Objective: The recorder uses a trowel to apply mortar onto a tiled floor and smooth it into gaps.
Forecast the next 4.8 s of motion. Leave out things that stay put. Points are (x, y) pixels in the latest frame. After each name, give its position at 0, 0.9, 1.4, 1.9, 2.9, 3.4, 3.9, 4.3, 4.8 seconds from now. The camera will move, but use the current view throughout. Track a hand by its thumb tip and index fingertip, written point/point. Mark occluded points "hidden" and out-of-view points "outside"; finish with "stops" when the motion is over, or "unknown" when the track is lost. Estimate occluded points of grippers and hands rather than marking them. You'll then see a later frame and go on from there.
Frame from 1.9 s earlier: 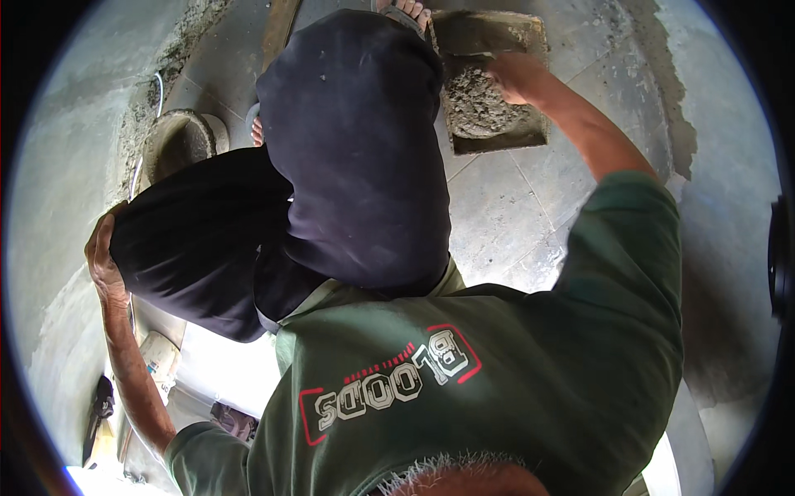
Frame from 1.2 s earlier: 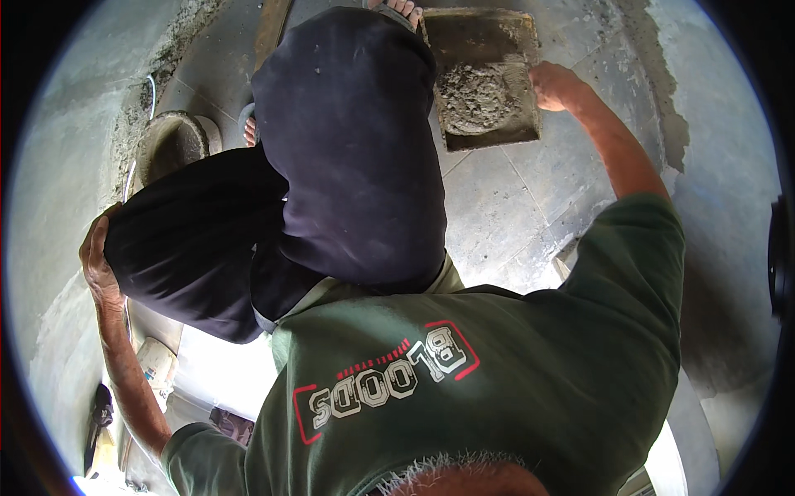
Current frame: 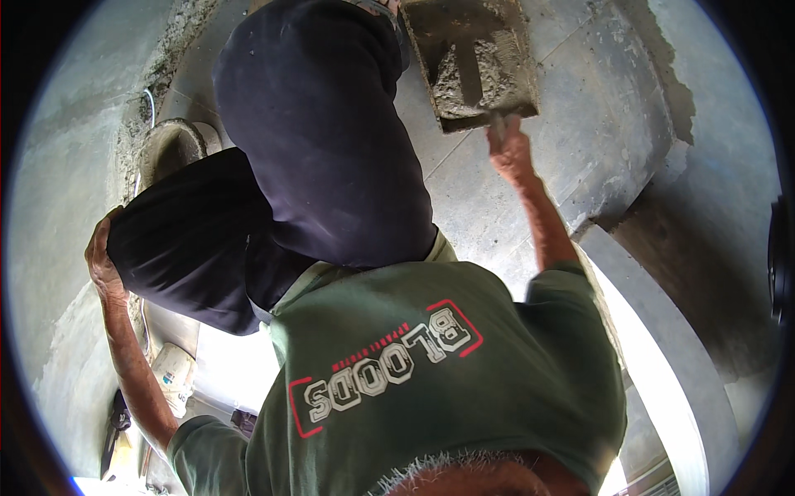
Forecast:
wooden-handled metal trowel: (478, 93) (461, 108) (475, 103) (483, 103) (495, 107) (456, 90) (501, 88) (504, 87) (457, 147)
right hand: (486, 127)/(501, 120) (457, 125)/(470, 123) (492, 136)/(501, 134) (501, 121)/(513, 118) (479, 151)/(492, 148) (455, 117)/(456, 122) (485, 115)/(496, 114) (479, 111)/(488, 112) (448, 167)/(449, 175)

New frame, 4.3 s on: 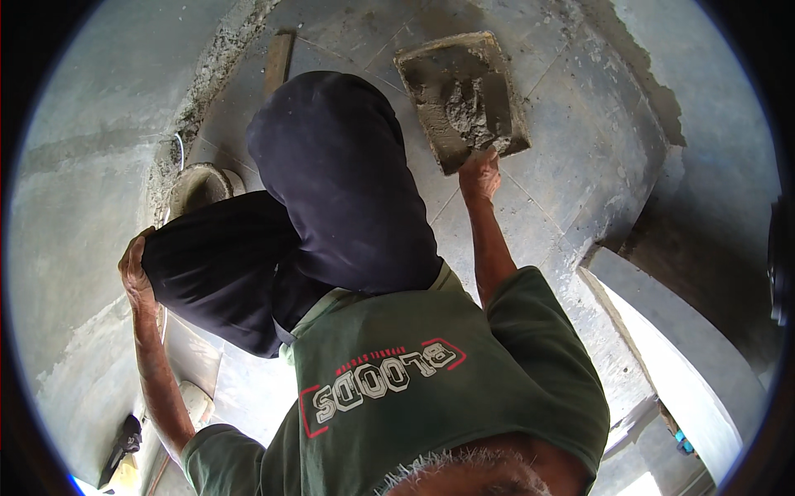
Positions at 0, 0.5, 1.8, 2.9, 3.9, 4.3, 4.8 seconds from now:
wooden-handled metal trowel: (494, 126) (458, 188) (449, 68) outside (484, 140) (468, 130) (463, 167)
left hand: (140, 241)/(151, 231) (138, 238)/(150, 227) (147, 238)/(145, 223) (148, 219)/(151, 215) stops
right hand: (475, 152)/(483, 152) (451, 207)/(453, 215) (444, 90)/(429, 92) (249, 18)/(259, 11) (474, 152)/(480, 159) (470, 139)/(467, 149) (459, 177)/(455, 189)

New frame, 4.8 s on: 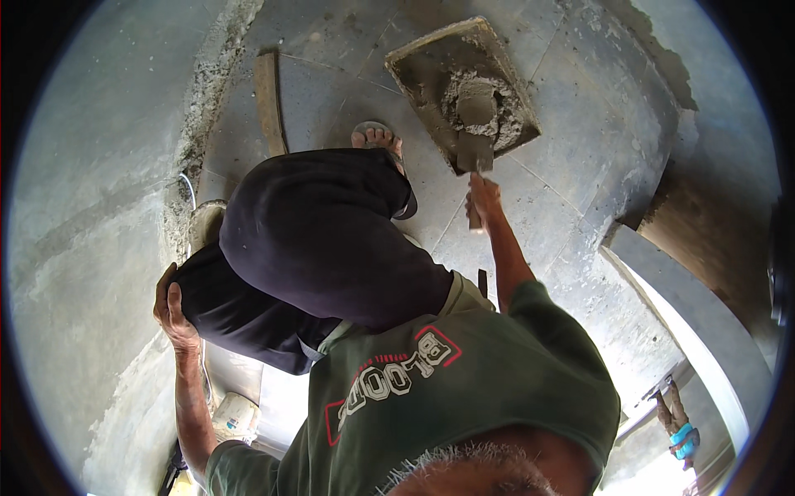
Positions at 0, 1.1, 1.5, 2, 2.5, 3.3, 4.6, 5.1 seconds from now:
wooden-handled metal trowel: (475, 164) (367, 20) outside (222, 13) (521, 105) (513, 123) (494, 101) (480, 179)
right hand: (472, 175)/(469, 187) (383, 49)/(366, 50) (482, 7)/(481, 5) (219, 54)/(221, 46) (504, 123)/(516, 126) (517, 137)/(502, 146) (489, 128)/(489, 135) (482, 190)/(481, 204)

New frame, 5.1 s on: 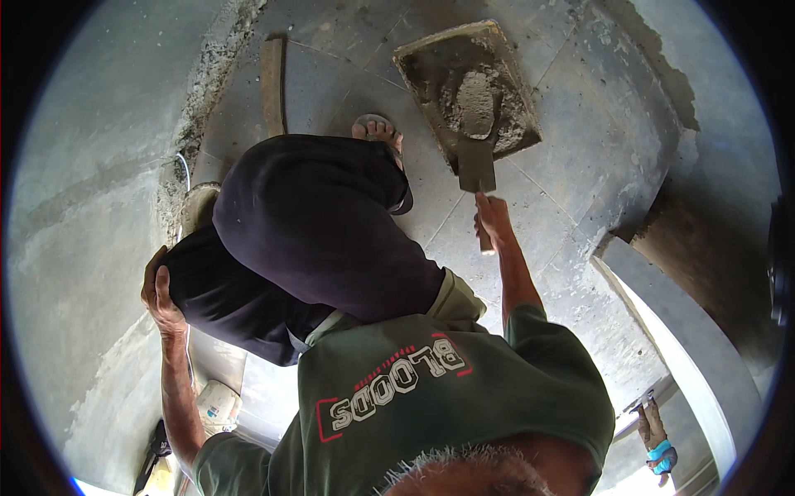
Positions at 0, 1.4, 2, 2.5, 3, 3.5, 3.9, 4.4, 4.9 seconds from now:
wooden-handled metal trowel: (478, 180) outside outside (505, 93) (497, 100) (488, 186) (478, 134) (494, 133) (461, 18)
right hand: (479, 192)/(477, 205) (405, 10)/(390, 10) (215, 39)/(224, 27) (490, 114)/(497, 115) (491, 136)/(501, 137) (491, 200)/(490, 215) (471, 152)/(474, 165) (484, 146)/(485, 156) (460, 37)/(448, 35)

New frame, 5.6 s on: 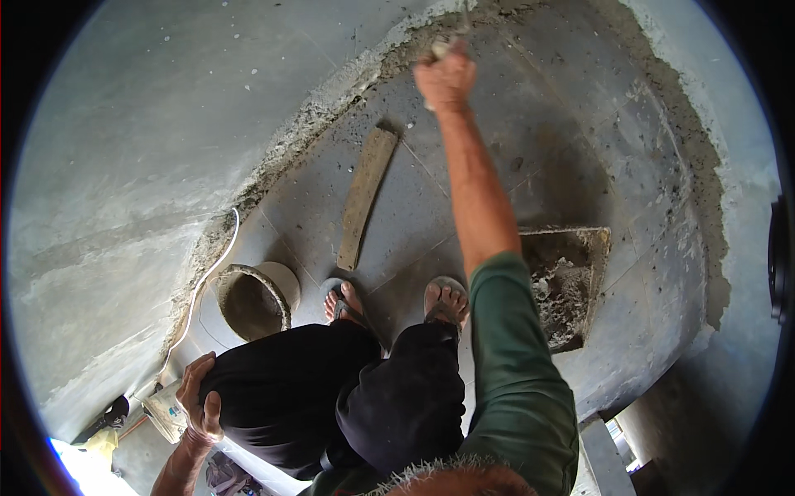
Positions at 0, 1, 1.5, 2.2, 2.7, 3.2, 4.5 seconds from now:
wooden-handled metal trowel: (460, 30) (554, 289) (516, 334) (571, 303) (519, 360) (541, 331) (423, 49)
left hand: (216, 396)/(210, 363) (207, 385)/(208, 358) (205, 384)/(206, 355) (204, 383)/(205, 354) (202, 382)/(205, 354) (209, 388)/(208, 360) (217, 397)/(211, 364)
right hand: (434, 59)/(445, 56) (546, 323)/(546, 321) (518, 341)/(513, 350) (551, 332)/(550, 332) (517, 370)/(509, 379) (537, 337)/(538, 338) (396, 96)/(402, 95)

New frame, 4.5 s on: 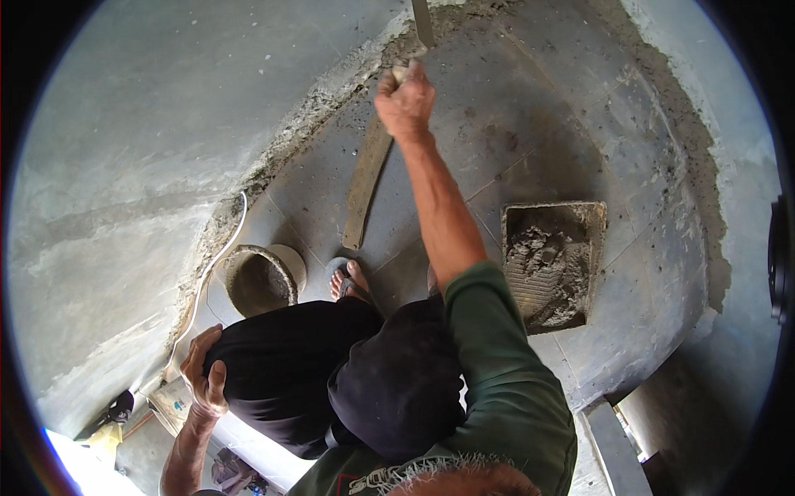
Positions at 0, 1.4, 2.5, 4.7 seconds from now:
wooden-handled metal trowel: (420, 37) (572, 311) (585, 238) (543, 296)
left hand: (223, 363)/(219, 334) (205, 358)/(211, 326) (205, 365)/(208, 334) (201, 364)/(204, 338)
right hand: (396, 81)/(402, 80) (552, 322)/(553, 326) (582, 260)/(591, 260) (521, 315)/(530, 319)

